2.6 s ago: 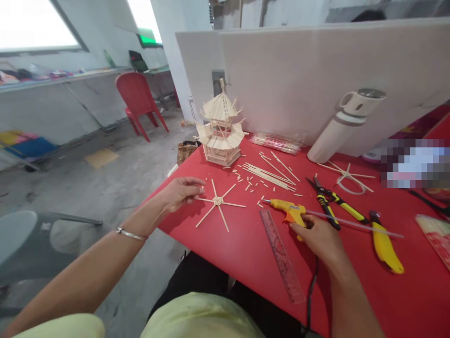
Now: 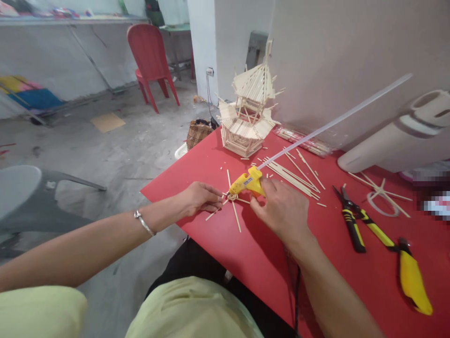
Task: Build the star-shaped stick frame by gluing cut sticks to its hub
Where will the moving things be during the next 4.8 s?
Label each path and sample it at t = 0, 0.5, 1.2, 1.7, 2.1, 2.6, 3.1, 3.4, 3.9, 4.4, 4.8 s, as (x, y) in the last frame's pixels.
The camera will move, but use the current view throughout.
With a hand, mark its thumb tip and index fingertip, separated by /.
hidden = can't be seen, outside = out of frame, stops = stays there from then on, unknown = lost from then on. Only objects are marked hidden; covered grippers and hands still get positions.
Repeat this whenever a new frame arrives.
yellow hot glue gun: (251, 181) (249, 181) (249, 181) (249, 181) (249, 181) (249, 182) (250, 181) (249, 182) (285, 193) (320, 232) (323, 237)
right hand: (258, 194)/(261, 184) (260, 195)/(260, 183) (259, 194)/(259, 184) (260, 193)/(259, 184) (259, 193)/(259, 185) (258, 195)/(260, 188) (258, 193)/(260, 184) (258, 194)/(259, 185) (283, 206)/(289, 204) (325, 241)/(335, 243) (235, 221)/(232, 215)

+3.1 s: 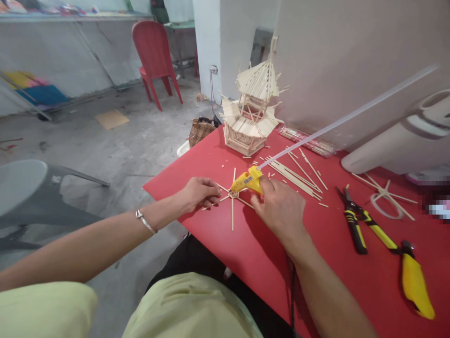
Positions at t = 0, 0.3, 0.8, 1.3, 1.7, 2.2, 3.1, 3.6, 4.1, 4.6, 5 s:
yellow hot glue gun: (251, 179) (251, 180) (287, 192) (321, 232) (324, 237) stops
left hand: (222, 193)/(219, 191) (222, 193)/(219, 191) (226, 193)/(221, 191) (226, 192)/(222, 193) (228, 192)/(223, 194) (228, 191)/(227, 192) (228, 191)/(227, 192) (230, 191)/(223, 194) stops
right hand: (260, 191)/(261, 183) (259, 192)/(261, 184) (284, 205)/(290, 203) (326, 241)/(336, 244) (236, 219)/(232, 212) stops

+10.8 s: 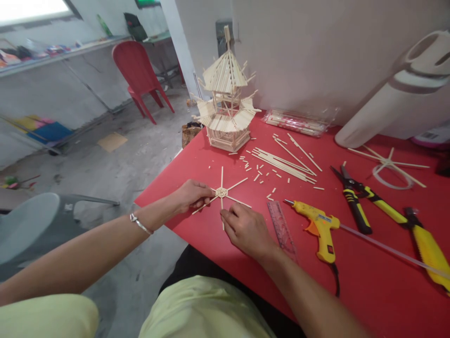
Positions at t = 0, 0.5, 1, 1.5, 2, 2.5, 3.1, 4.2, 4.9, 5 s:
left hand: (217, 193)/(211, 199) (217, 193)/(210, 199) (217, 193)/(211, 200) (217, 198)/(214, 200) (217, 198)/(214, 200) (217, 197)/(214, 200) (214, 198)/(212, 201) (200, 189)/(200, 190) (222, 176)/(222, 178) (218, 177)/(218, 180)
right hand: (226, 219)/(222, 214) (226, 218)/(222, 214) (226, 219)/(221, 213) (226, 219)/(220, 213) (226, 219)/(220, 213) (225, 219)/(221, 213) (225, 219)/(221, 213) (228, 219)/(229, 216) (279, 173)/(283, 174) (278, 171)/(282, 175)

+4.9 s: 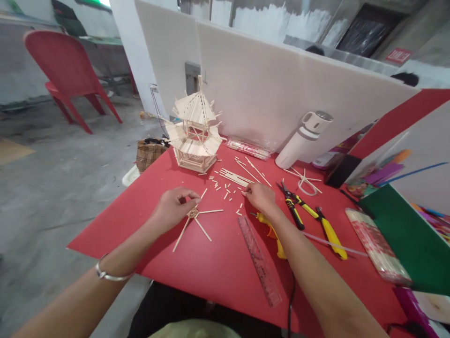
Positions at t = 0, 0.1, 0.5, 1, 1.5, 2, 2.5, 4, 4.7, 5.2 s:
yellow hot glue gun: (269, 225) (269, 225) (269, 225) (269, 225) (277, 229) (278, 226) (236, 209) (211, 203) stops
short cut wooden stick: (243, 192) (243, 191) (197, 223) (185, 233) (177, 222) (180, 221) stops
left hand: (200, 200)/(199, 202) (196, 201)/(195, 204) (197, 224)/(195, 229) (188, 233)/(186, 242) (178, 226)/(171, 235) (180, 225)/(171, 233) (181, 227)/(172, 233) (184, 223)/(178, 230) stops
right hand: (246, 192)/(248, 193) (245, 191)/(247, 194) (201, 220)/(200, 227) (208, 246)/(204, 242) (272, 238)/(286, 241) (275, 239)/(280, 242) (223, 230)/(240, 221) (220, 215)/(221, 203) stops

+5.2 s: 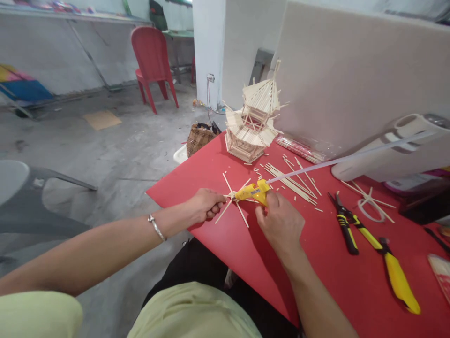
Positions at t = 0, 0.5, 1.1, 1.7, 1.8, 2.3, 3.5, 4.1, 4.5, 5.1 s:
yellow hot glue gun: (257, 192) (278, 197) (322, 240) (330, 246) stops
right hand: (266, 204)/(268, 194) (269, 211)/(287, 205) (332, 247)/(338, 240) (245, 216)/(243, 218) stops

